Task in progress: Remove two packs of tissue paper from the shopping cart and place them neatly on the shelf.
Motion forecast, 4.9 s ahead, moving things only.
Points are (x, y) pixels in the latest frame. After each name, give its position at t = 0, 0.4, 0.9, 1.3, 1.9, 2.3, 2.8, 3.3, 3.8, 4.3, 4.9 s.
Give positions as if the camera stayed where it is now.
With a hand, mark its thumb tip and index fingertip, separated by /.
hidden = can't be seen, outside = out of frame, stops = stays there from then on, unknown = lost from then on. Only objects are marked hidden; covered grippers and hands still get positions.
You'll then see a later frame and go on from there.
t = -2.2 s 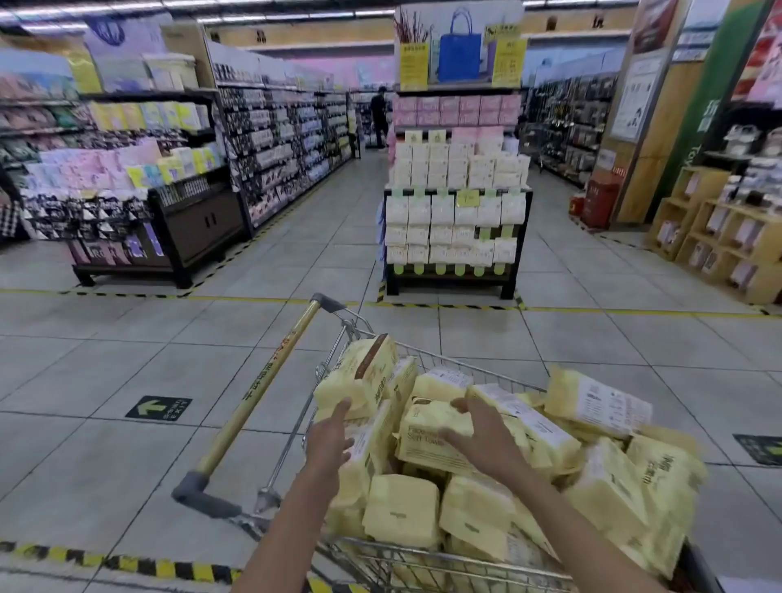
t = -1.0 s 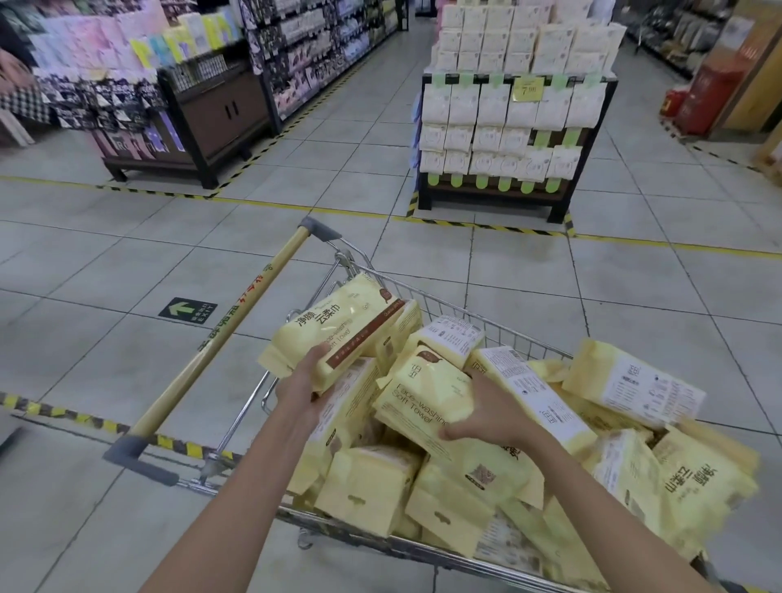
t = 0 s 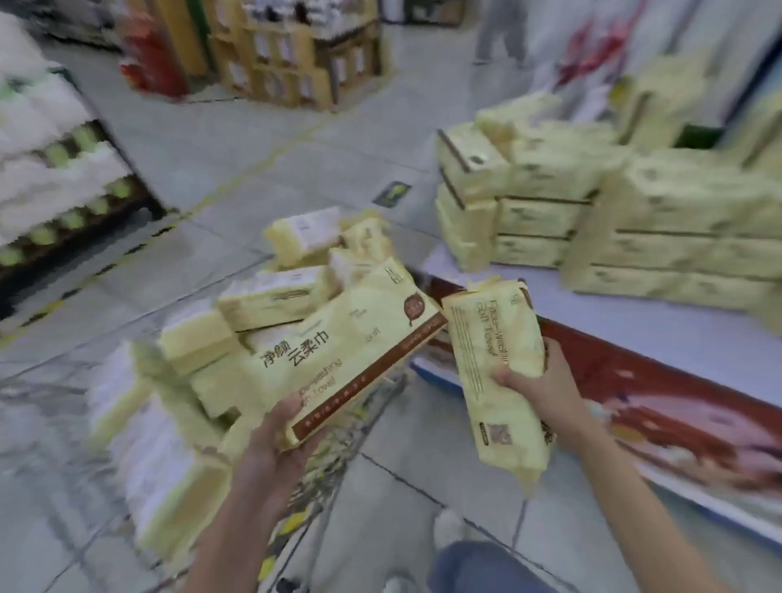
yellow tissue pack: (342, 352) (628, 439) outside outside outside outside outside outside outside stops
yellow tissue pack: (499, 373) outside outside outside outside outside outside outside outside outside outside
left hand: (295, 401)/(310, 394) (562, 449)/(550, 422) outside outside outside outside outside outside outside outside outside
right hand: (483, 374)/(519, 341) outside outside outside outside outside outside outside outside outside outside

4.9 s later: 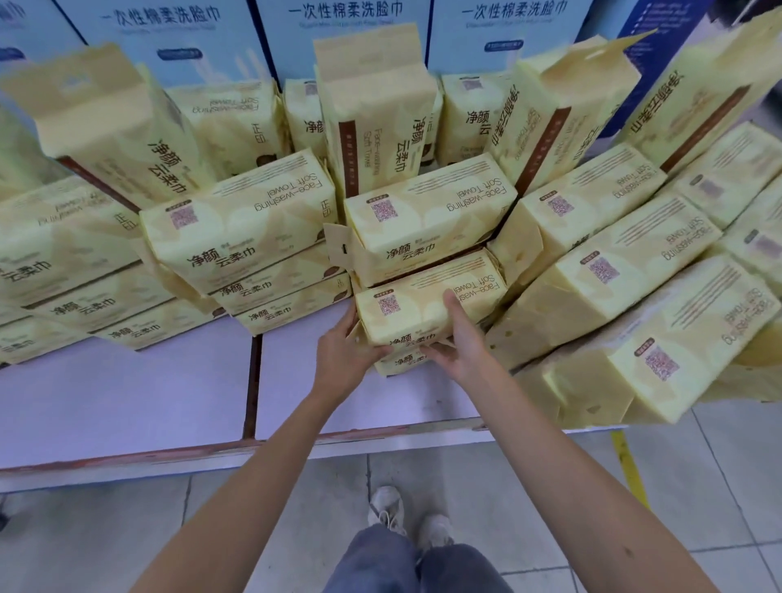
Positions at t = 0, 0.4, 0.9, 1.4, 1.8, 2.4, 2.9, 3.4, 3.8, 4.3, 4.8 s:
left hand: (393, 350)/(367, 298) (395, 351)/(354, 298) (356, 481)/(337, 460) outside outside outside outside outside outside outside outside
right hand: (440, 291)/(440, 309) (454, 291)/(449, 310) (433, 435)/(433, 413) outside/(350, 591) outside outside outside outside outside outside outside

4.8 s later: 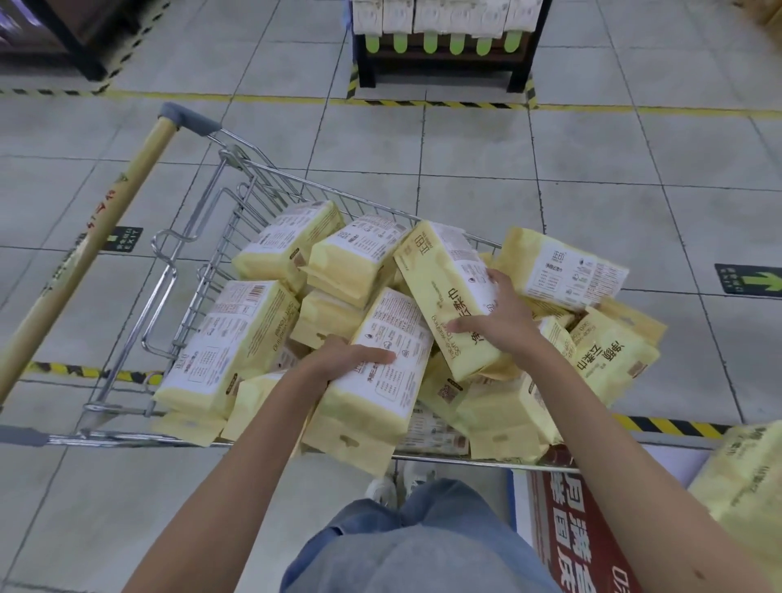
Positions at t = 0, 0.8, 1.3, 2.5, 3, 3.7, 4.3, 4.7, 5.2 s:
yellow tissue pack: (379, 373) (353, 356) (436, 564) outside hidden hidden hidden outside outside
yellow tissue pack: (452, 297) (499, 373) outside hidden hidden hidden hidden outside outside
left hand: (393, 362)/(373, 360) (338, 368)/(343, 333) outside/(452, 542) unknown
right hand: (444, 324)/(486, 270) (457, 419)/(545, 376) outside unknown

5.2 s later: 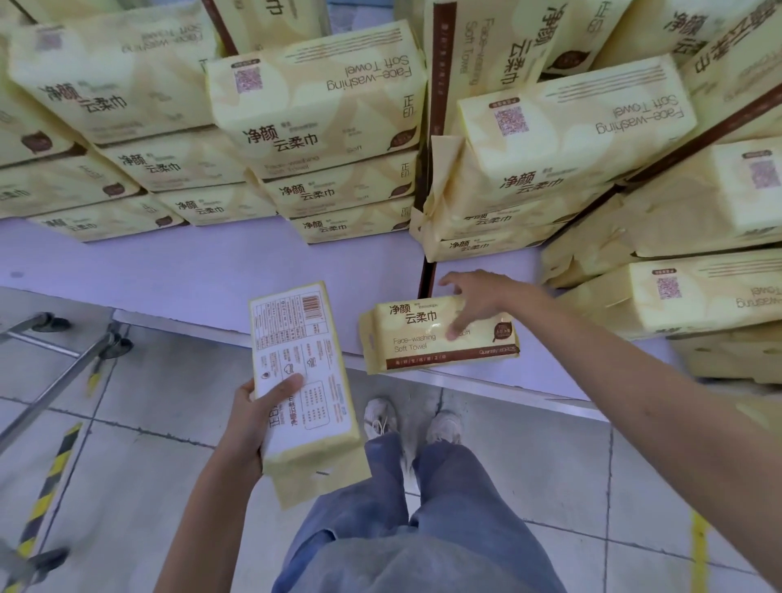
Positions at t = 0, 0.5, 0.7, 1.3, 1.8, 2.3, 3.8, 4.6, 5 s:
yellow tissue pack: (305, 385) (318, 384) (337, 375) (459, 431) (568, 490) (622, 484) (605, 462) (646, 393) (633, 379)
yellow tissue pack: (442, 331) (452, 348) (491, 332) (717, 277) outside (779, 273) outside stops
left hand: (302, 383)/(302, 372) (312, 377)/(315, 371) (332, 368)/(335, 356) (439, 402)/(438, 391) (534, 450)/(527, 435) (592, 453)/(565, 417) (509, 428)/(517, 462) (589, 429)/(564, 357) (580, 403)/(557, 361)
right hand: (447, 342)/(440, 287) (452, 372)/(452, 315) (487, 367)/(500, 305) (731, 371)/outside outside (766, 325)/outside (651, 447)/(624, 387) (692, 378)/(689, 361) (666, 375)/(682, 367)

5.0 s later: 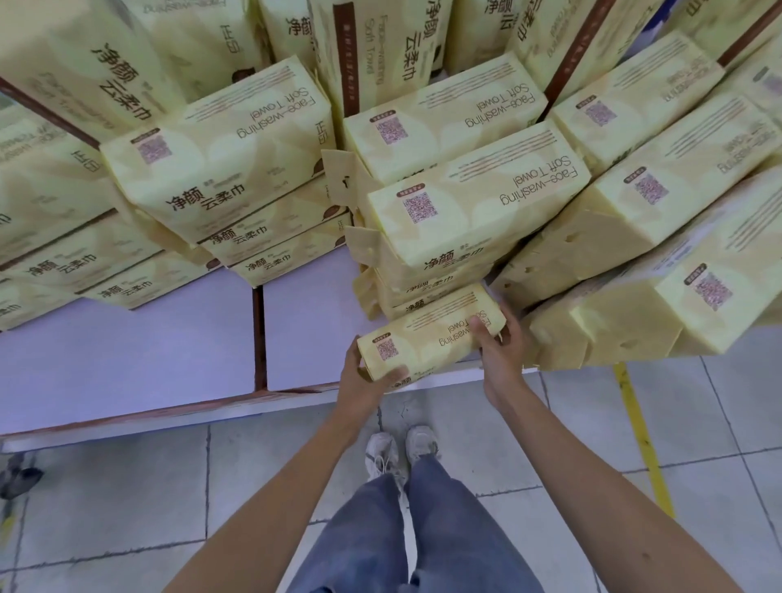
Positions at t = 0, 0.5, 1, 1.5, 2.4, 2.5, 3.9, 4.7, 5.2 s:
yellow tissue pack: (431, 334) (458, 320) stops
left hand: (403, 372)/(377, 341) (421, 345)/(398, 333) (433, 336)/(410, 323) (370, 403)/(358, 389) outside outside outside outside outside
right hand: (468, 319)/(490, 307) (488, 309)/(490, 311) (501, 298)/(489, 308) (444, 381)/(441, 371) outside outside outside outside outside

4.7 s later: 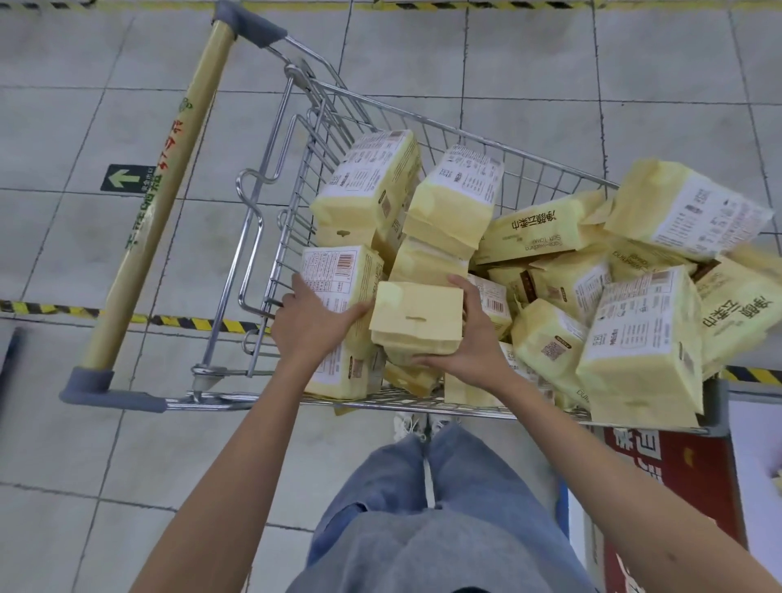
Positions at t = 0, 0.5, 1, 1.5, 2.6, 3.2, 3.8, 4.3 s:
yellow tissue pack: (338, 318) (344, 310) (423, 328) (445, 410) outside outside hidden hidden
yellow tissue pack: (418, 320) (483, 315) (611, 379) outside outside outside hidden hidden
left hand: (368, 301)/(293, 274) (367, 286)/(298, 261) (413, 303)/(425, 294) (453, 385)/(477, 381) outside unknown
right hand: (408, 361)/(443, 279) (495, 307)/(533, 261) (682, 342)/(652, 311) outside outside outside unknown

